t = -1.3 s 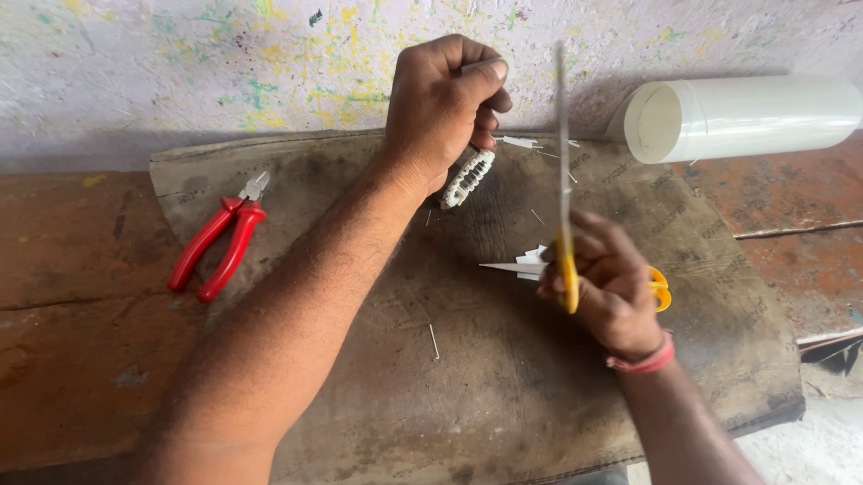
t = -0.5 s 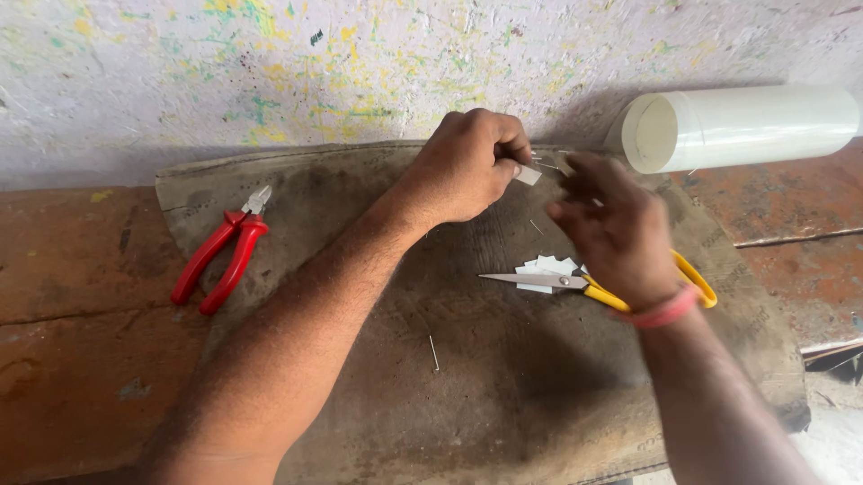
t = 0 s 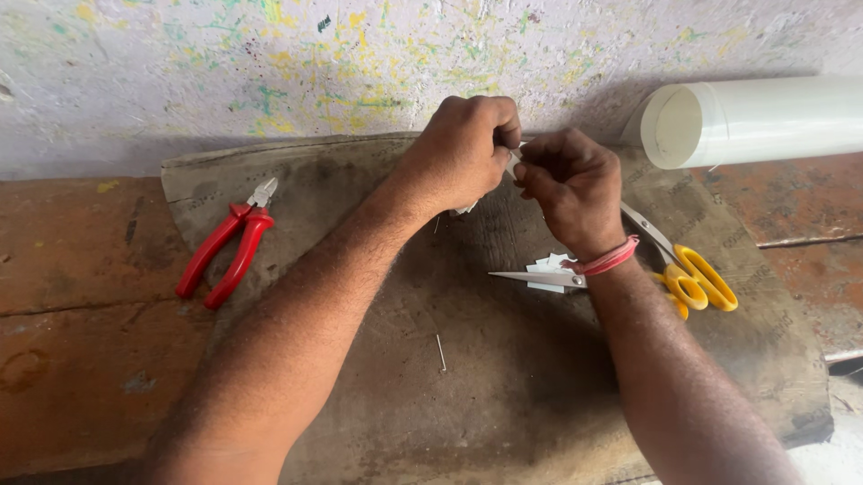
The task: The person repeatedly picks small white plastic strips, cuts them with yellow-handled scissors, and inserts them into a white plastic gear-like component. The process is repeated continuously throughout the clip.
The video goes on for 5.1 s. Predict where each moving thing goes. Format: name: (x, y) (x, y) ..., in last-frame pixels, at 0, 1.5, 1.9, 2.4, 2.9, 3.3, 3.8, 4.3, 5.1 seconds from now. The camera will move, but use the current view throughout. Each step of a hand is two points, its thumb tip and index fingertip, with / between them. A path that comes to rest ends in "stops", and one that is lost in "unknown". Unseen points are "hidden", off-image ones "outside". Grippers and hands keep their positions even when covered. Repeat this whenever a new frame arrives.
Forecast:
left hand: (504, 151)/(505, 150) (504, 136)/(475, 169) (503, 136)/(470, 173) (502, 136)/(470, 171) (502, 135)/(456, 177) (505, 139)/(455, 176) (500, 142)/(451, 177) (499, 140)/(458, 168) (489, 47)/(476, 72)
right hand: (520, 170)/(526, 157) (485, 195)/(478, 183) (484, 198)/(473, 185) (484, 202)/(469, 187) (491, 210)/(482, 186) (483, 204)/(476, 192) (480, 212)/(473, 197) (476, 206)/(468, 195) (561, 260)/(557, 234)

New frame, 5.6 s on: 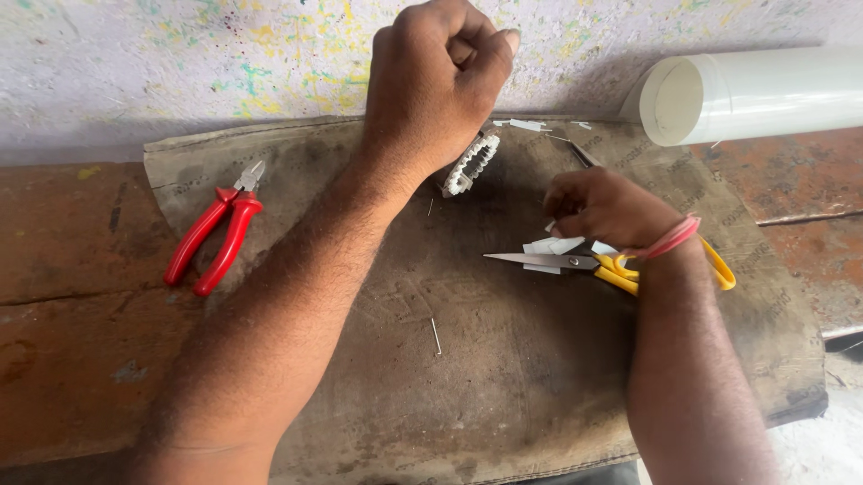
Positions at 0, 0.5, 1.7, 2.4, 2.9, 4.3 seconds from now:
large yellow-handled scissors: (661, 225) (661, 225) (636, 155) (529, 207) (525, 206) (603, 189)
small white plastic strip: (552, 226) (546, 169) (500, 55) (490, 68) (489, 70) (499, 55)
left hand: (505, 39)/(489, 62) (557, 188)/(542, 168) (500, 51)/(496, 59) (484, 62)/(484, 73) (485, 62)/(485, 75) (496, 55)/(499, 64)
right hand: (554, 231)/(550, 217) (569, 165)/(575, 164) (643, 219)/(649, 145) (544, 283)/(529, 211) (536, 280)/(529, 210) (597, 250)/(602, 208)

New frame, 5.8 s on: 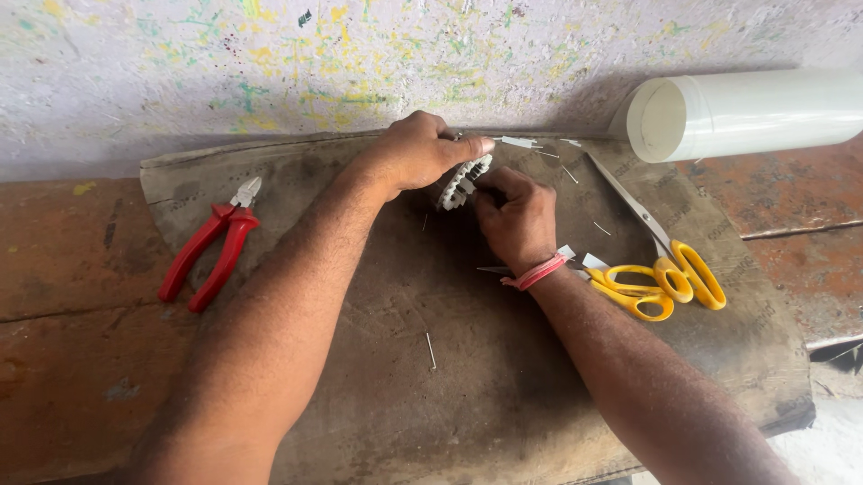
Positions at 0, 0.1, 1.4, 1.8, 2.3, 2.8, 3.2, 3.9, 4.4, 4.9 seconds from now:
large yellow-handled scissors: (659, 234) (659, 234) (659, 234) (659, 234) (659, 234) (659, 234) (659, 234) (655, 234) (638, 193) (512, 218)
small white plastic strip: hidden hidden hidden hidden hidden (579, 246) (551, 244) (499, 114) (466, 95) (454, 75)
left hand: (491, 147)/(451, 155) (492, 148)/(448, 157) (489, 146)/(454, 157) (489, 148)/(455, 157) (494, 151)/(455, 146) (492, 97)/(466, 101) (519, 123)/(500, 110) (501, 111)/(513, 106) (481, 94)/(485, 82) (472, 70)/(466, 59)
right hand: (480, 191)/(479, 181) (477, 194)/(474, 181) (474, 195)/(472, 185) (473, 203)/(461, 187) (501, 190)/(501, 179) (569, 260)/(553, 238) (560, 248)/(556, 237) (668, 255)/(676, 241) (682, 237)/(666, 197) (516, 290)/(501, 216)

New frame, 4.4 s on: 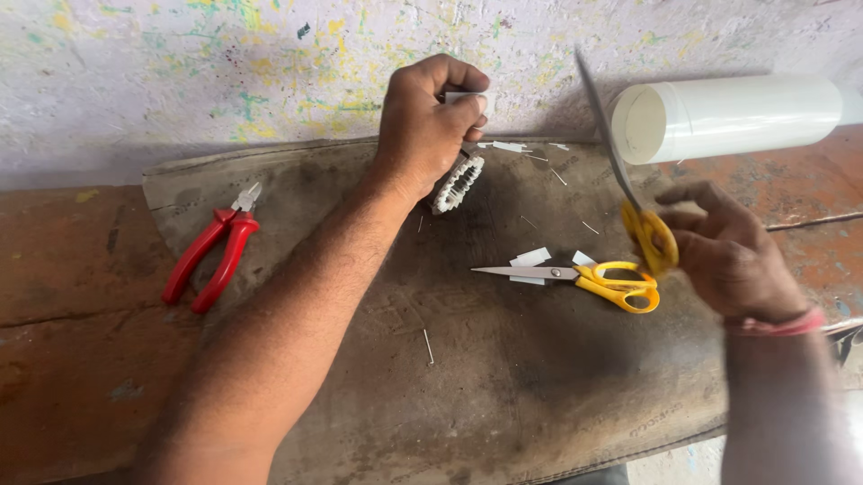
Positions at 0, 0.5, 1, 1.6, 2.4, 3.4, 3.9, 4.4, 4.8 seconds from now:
large yellow-handled scissors: (630, 193) (510, 216) (502, 216) (501, 218) (631, 204) (626, 220) stops
gear-like motor stator with white rim: (453, 181) (453, 181) (453, 181) (453, 181) (453, 181) (472, 154) (459, 154) stops
small white plastic strip: (467, 100) (455, 81) (463, 83) (464, 84) (462, 142) (492, 183) hidden hidden hidden
left hand: (480, 99)/(485, 87) (472, 76)/(467, 66) (476, 76)/(473, 70) (480, 80)/(477, 72) (457, 140)/(458, 132) (446, 124)/(437, 112) (449, 130)/(447, 142) (452, 128)/(449, 153) (452, 130)/(441, 161)
right hand: (672, 234)/(657, 197) (515, 285)/(500, 215) (501, 289)/(499, 221) (499, 289)/(497, 223) (642, 237)/(647, 205) (504, 181)/(497, 169) (471, 175)/(470, 166) (467, 183)/(457, 173) (485, 180)/(482, 172)

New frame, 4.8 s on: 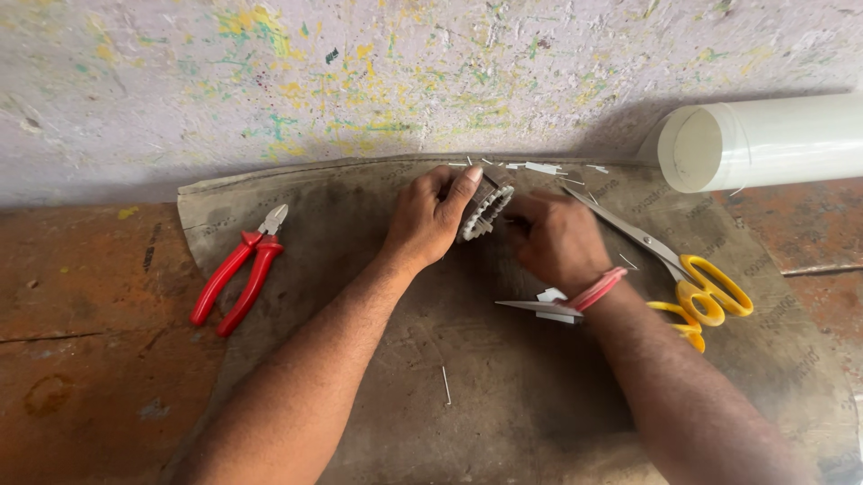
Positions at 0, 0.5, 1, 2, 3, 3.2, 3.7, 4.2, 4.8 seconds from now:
large yellow-handled scissors: (669, 256) (669, 256) (669, 256) (669, 256) (669, 256) (659, 252) (670, 246) (549, 267) (539, 276)
gear-like motor stator with white rim: (481, 207) (484, 210) (466, 236) stops
small white plastic strip: hidden hidden hidden (554, 274) (523, 262) (533, 259) (514, 237) (484, 181) (511, 154)
left hand: (475, 172)/(465, 200) (477, 172)/(465, 204) (459, 167)/(458, 174) (477, 192)/(476, 194) (521, 274)/(529, 250) (527, 255)/(526, 253) (509, 235)/(506, 241) (477, 180)/(478, 186) (511, 150)/(507, 157)
right hand: (510, 222)/(508, 214) (495, 232)/(505, 214) (568, 252)/(569, 230) (559, 281)/(562, 269) (544, 278)/(559, 265) (623, 270)/(628, 240) (687, 291)/(687, 256) (559, 364)/(542, 270) (546, 377)/(542, 276)

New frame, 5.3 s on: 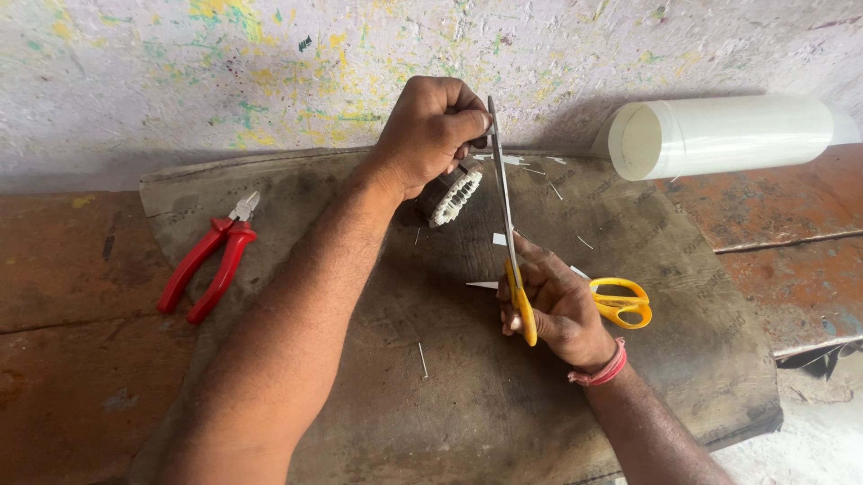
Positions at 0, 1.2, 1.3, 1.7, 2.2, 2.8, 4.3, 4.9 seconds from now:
large yellow-handled scissors: (510, 245) (625, 225) (633, 232) stops
small white plastic strip: (487, 124) (509, 126) (507, 136) (509, 167) (482, 204) (465, 192) hidden hidden
left hand: (483, 122)/(479, 127) (491, 123)/(507, 117) (498, 121)/(520, 119) (499, 148)/(506, 148) (468, 139)/(456, 133) (457, 159)/(425, 142) (448, 159)/(442, 173) (413, 120)/(408, 144)
right hand: (511, 320)/(511, 237) (632, 259)/(641, 244) (643, 258)/(648, 248) (540, 207)/(548, 171) (498, 209)/(498, 201) (474, 199)/(474, 191) (479, 201)/(474, 189) (513, 239)/(514, 223)

